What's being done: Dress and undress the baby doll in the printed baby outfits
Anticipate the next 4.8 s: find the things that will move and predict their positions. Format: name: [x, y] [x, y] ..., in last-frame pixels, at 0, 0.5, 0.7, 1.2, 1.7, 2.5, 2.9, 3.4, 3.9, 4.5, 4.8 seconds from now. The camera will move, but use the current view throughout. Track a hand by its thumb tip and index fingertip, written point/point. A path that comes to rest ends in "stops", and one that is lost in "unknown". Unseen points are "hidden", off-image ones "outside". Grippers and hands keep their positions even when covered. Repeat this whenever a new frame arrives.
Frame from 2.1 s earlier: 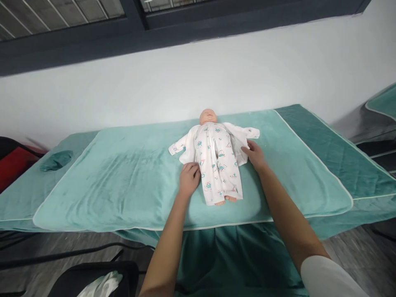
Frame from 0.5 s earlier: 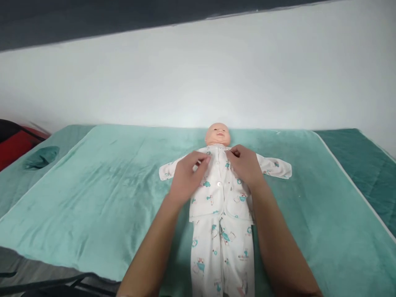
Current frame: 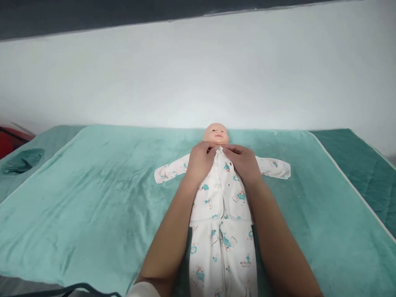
left hand: [215, 148]/[219, 150] [217, 148]/[218, 149] [218, 149]/[220, 149] [218, 149]/[219, 146] [218, 152]/[220, 145] [216, 149]/[221, 151] [213, 150]/[219, 149] [212, 152]/[218, 149] [219, 167]/[215, 171] [223, 166]/[220, 169] [221, 170]/[221, 170]
right hand: [224, 150]/[221, 149] [223, 153]/[222, 155] [222, 150]/[221, 153] [219, 156]/[220, 151] [217, 159]/[219, 152] [223, 154]/[218, 158] [223, 154]/[218, 156] [220, 162]/[230, 167] [223, 169]/[233, 179] [223, 168]/[227, 177] [223, 177]/[225, 171]

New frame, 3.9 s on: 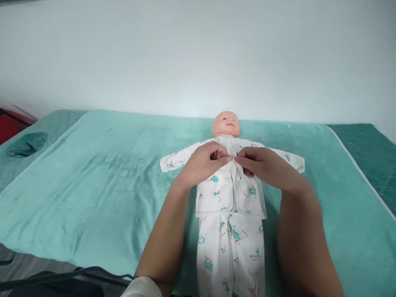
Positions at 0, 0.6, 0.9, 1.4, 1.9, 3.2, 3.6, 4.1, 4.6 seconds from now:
left hand: [232, 158]/[226, 161] [237, 156]/[232, 160] [234, 160]/[234, 161] [236, 161]/[232, 161] [235, 166]/[233, 157] [230, 166]/[233, 161] [227, 167]/[229, 162] [228, 168]/[226, 166] [230, 180]/[226, 185]
right hand: [236, 160]/[247, 170] [237, 158]/[240, 168] [236, 168]/[237, 162] [233, 173]/[234, 163] [230, 174]/[228, 162] [227, 177]/[231, 153] [227, 177]/[229, 154] [228, 178]/[232, 151] [227, 191]/[239, 189]

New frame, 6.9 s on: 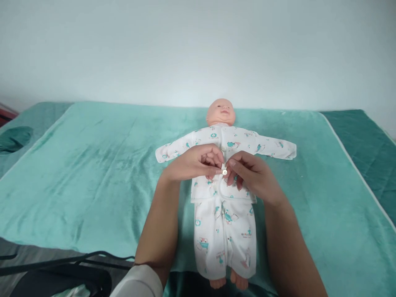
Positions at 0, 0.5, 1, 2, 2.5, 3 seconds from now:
left hand: [224, 172]/[221, 163] [213, 154]/[214, 162] [162, 165]/[161, 154] [163, 162]/[162, 162] [164, 162]/[159, 160] [153, 163]/[154, 161]
right hand: [229, 160]/[229, 169] [246, 151]/[243, 153] [267, 163]/[274, 147] [256, 250]/[253, 231] [227, 268]/[226, 268] outside

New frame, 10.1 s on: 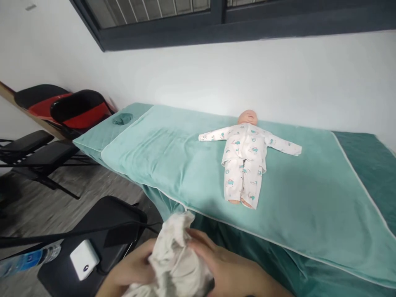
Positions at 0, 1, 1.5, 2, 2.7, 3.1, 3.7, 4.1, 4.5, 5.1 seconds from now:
crumpled cream printed baby outfit: [175, 262] [292, 172] [315, 181] stops
left hand: [165, 280]/[165, 259] [230, 186]/[232, 177] [235, 141]/[240, 140] [242, 126]/[250, 124] [242, 126]/[249, 123] [242, 126]/[250, 123] [242, 126]/[251, 123] [243, 126]/[250, 123] [243, 126]/[249, 124] [246, 132]/[245, 133]
right hand: outside/[183, 240] [294, 179]/[310, 160] [322, 180]/[346, 170] [254, 125]/[252, 123] [252, 126]/[248, 125] [253, 127]/[250, 124] [251, 127]/[251, 121] [252, 127]/[251, 123] [254, 126]/[253, 124] [253, 125]/[249, 131]

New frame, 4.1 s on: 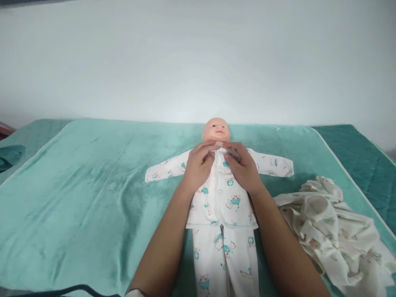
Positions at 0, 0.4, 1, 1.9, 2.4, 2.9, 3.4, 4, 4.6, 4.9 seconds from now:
left hand: [212, 153]/[223, 147] [212, 154]/[222, 151] [218, 168]/[218, 169] [219, 173]/[222, 165] [219, 174]/[221, 167] [218, 170]/[221, 166] [219, 167]/[220, 166] [218, 168]/[219, 167] [218, 166]/[219, 168] [218, 166]/[220, 165]
right hand: [228, 155]/[224, 147] [229, 153]/[227, 147] [227, 158]/[223, 169] [223, 161]/[223, 169] [223, 166]/[221, 162] [223, 166]/[213, 160] [223, 168]/[215, 159] [220, 167]/[216, 157] [223, 163]/[219, 157] [226, 159]/[223, 162]

